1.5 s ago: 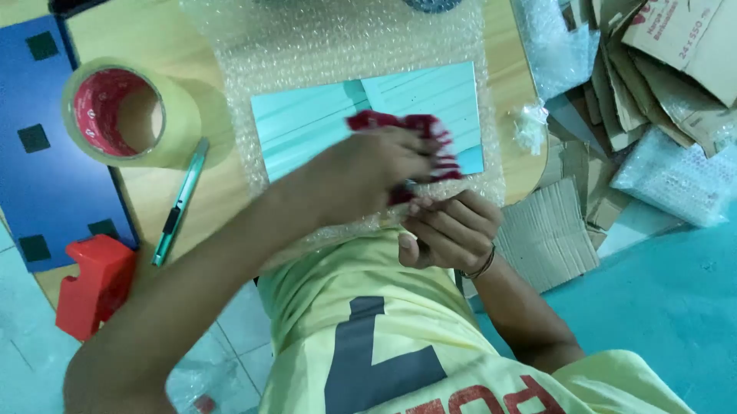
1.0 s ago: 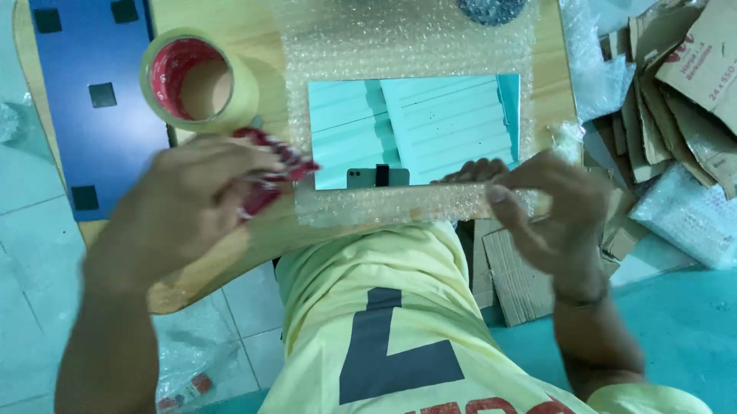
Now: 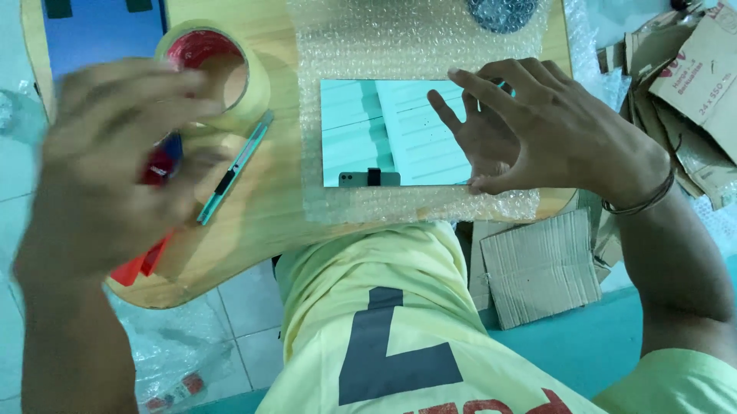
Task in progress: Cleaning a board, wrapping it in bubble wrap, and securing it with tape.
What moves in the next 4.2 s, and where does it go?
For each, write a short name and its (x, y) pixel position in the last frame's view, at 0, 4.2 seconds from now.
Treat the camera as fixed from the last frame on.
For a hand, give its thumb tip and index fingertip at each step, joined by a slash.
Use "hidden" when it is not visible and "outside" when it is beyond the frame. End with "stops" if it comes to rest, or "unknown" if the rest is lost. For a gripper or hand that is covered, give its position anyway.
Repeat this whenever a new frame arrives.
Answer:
left hand: (229, 151)/(212, 107) (337, 186)/(365, 92)
right hand: (483, 194)/(459, 76) (532, 196)/(524, 41)

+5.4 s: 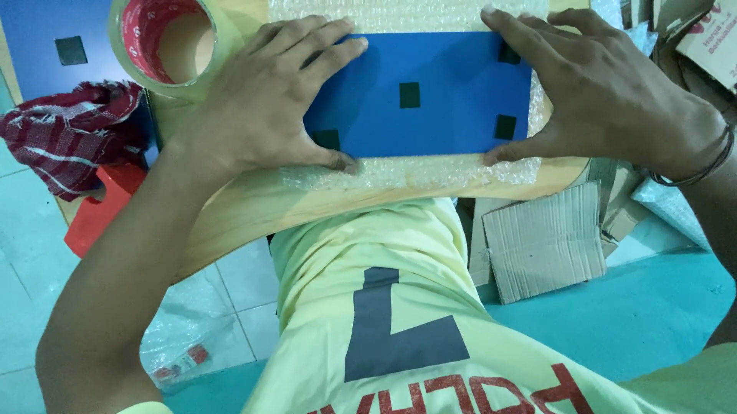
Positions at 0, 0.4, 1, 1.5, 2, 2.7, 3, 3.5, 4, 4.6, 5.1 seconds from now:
red checked cloth: (69, 136) (69, 136) (69, 136) (161, 35) (421, 157) (453, 59) (378, 37) (418, 70) (416, 68) (401, 42) (423, 60)
blue-backed mirror board: (410, 95) (409, 99) (427, 78) (423, 79) (425, 86) stops
bubble wrap sheet: (409, 18) (409, 18) outside (417, 3) stops
red tape dispenser: (99, 209) (99, 209) (99, 209) (97, 194) (129, 228) stops
left hand: (355, 170)/(362, 39) (350, 168)/(366, 47) (94, 133)/(4, 58) (137, 99)/(108, 33) (423, 166)/(422, 116) (440, 146)/(446, 95) (372, 90)/(363, 73) (405, 99)/(411, 93) (396, 98)/(404, 95) (398, 79)/(400, 73) (402, 84)/(413, 88)
right hand: (498, 171)/(497, 10) (500, 167)/(496, 13) (451, 201)/(463, 124) (438, 188)/(457, 126) (438, 191)/(455, 130) (436, 189)/(477, 108) (436, 190)/(473, 109) (433, 195)/(473, 110) stops

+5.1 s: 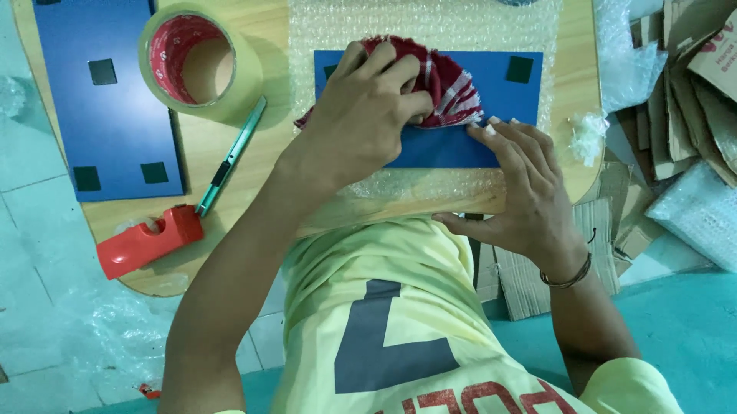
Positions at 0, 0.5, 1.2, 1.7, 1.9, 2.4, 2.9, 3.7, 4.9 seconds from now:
red checked cloth: (428, 83) (513, 49) (513, 123) (428, 144) (382, 117) (348, 85) (353, 123) (382, 136) (365, 83)
blue-backed mirror board: (426, 109) (419, 112) (404, 112) (409, 116) (403, 113) (400, 113) (406, 118) (415, 129) (415, 127)
bubble wrap sheet: (424, 32) (424, 32) (424, 32) (429, 43) (420, 38) (419, 35) (420, 42) (405, 54) (399, 59)
left hand: (406, 108)/(418, 111) (495, 88)/(507, 71) (489, 144)/(505, 152) (422, 158)/(420, 177) (344, 137)/(380, 136) (314, 107)/(343, 82) (332, 152)/(348, 148) (360, 173)/(385, 156) (371, 119)/(376, 95)
right hand: (436, 216)/(478, 132) (459, 226)/(478, 213) (480, 204)/(485, 206) (473, 181)/(486, 187) (465, 178)/(483, 185) (466, 175)/(484, 179) (473, 172)/(493, 181) (503, 162)/(503, 144) (508, 164)/(500, 146)

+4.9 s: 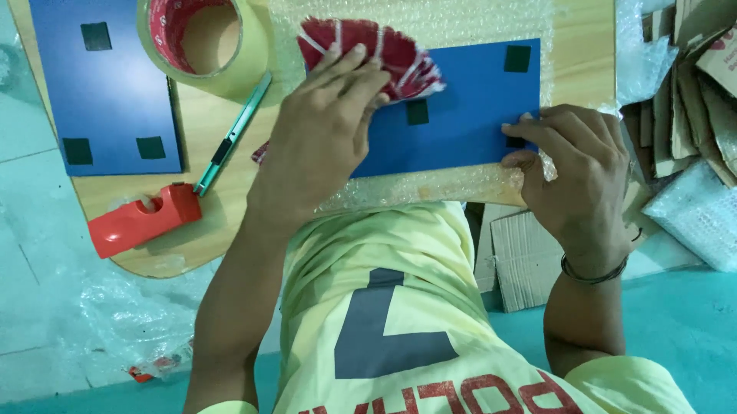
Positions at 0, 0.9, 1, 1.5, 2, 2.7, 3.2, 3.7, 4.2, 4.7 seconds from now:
red checked cloth: (374, 60) (481, 55) (499, 59) (466, 71) (502, 54) (487, 78) (458, 142) (313, 125) (345, 118) (386, 130)
blue-backed mirror board: (421, 110) (422, 122) (422, 117) (427, 114) (421, 123) (437, 119) (425, 121) (410, 116) (406, 115) (412, 118)
left hand: (378, 99)/(385, 73) (509, 123)/(515, 57) (534, 131)/(532, 68) (492, 139)/(487, 71) (540, 130)/(533, 55) (477, 123)/(511, 101) (464, 199)/(475, 177) (315, 174)/(331, 147) (361, 170)/(376, 136) (383, 185)/(415, 158)
right hand: (516, 151)/(510, 132) (515, 160)/(516, 140) (514, 160)/(520, 146) (512, 158)/(533, 146) (502, 159)/(544, 127) (522, 179)/(616, 144) (522, 179)/(583, 122) (519, 174)/(546, 148) (440, 201)/(463, 170) (439, 201)/(462, 169)

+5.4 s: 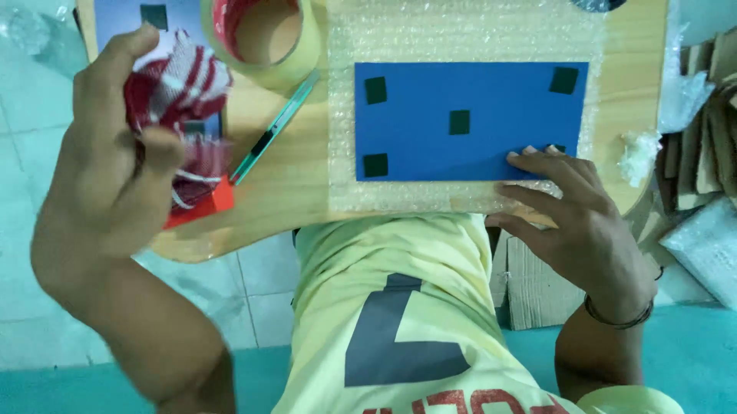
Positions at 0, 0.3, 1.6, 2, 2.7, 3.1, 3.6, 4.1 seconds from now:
red checked cloth: (179, 115) (179, 135) stops
bubble wrap sheet: (466, 46) (466, 46) (455, 57) (454, 55) (458, 56) (458, 54) (442, 57) (433, 65)
left hand: (179, 128)/(139, 44) (334, 171)/(283, 96) (403, 184)/(378, 172) (420, 172)/(432, 147) (424, 161)/(442, 158) (421, 163)/(443, 164) (583, 178)/(582, 162) (621, 148)/(651, 134)
right hand: (494, 227)/(501, 193) (507, 198)/(508, 183) (420, 216)/(437, 192) (439, 197)/(440, 184) (451, 193)/(455, 188) (446, 190)/(451, 181) (462, 202)/(466, 188) (470, 194)/(475, 192)

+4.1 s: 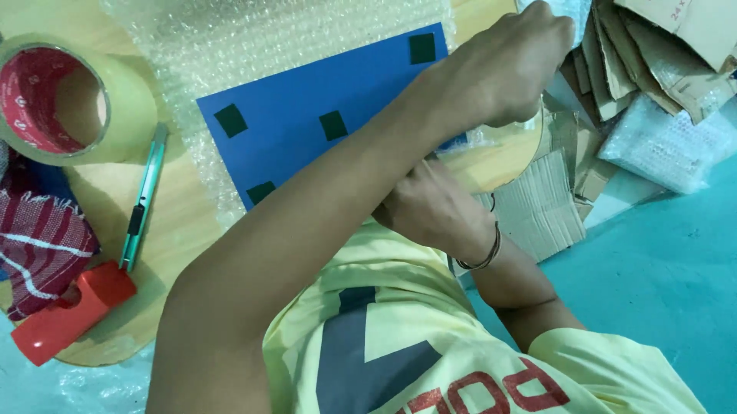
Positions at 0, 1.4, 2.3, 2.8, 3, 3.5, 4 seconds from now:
bubble wrap sheet: (305, 48) (308, 39) (315, 39) (321, 40) (318, 41) (313, 41) (322, 39)
left hand: (516, 79)/(539, 56) (432, 143)/(440, 132) (446, 128)/(464, 118) (447, 121)/(454, 128) (444, 120)/(468, 118) (442, 109)/(460, 114) (452, 118)/(474, 98)
right hand: (380, 174)/(384, 170) (361, 211)/(345, 188) (484, 137)/(478, 129) (485, 135)/(481, 130) (478, 129)/(481, 131) (483, 115)/(478, 116) (476, 111)/(478, 129)

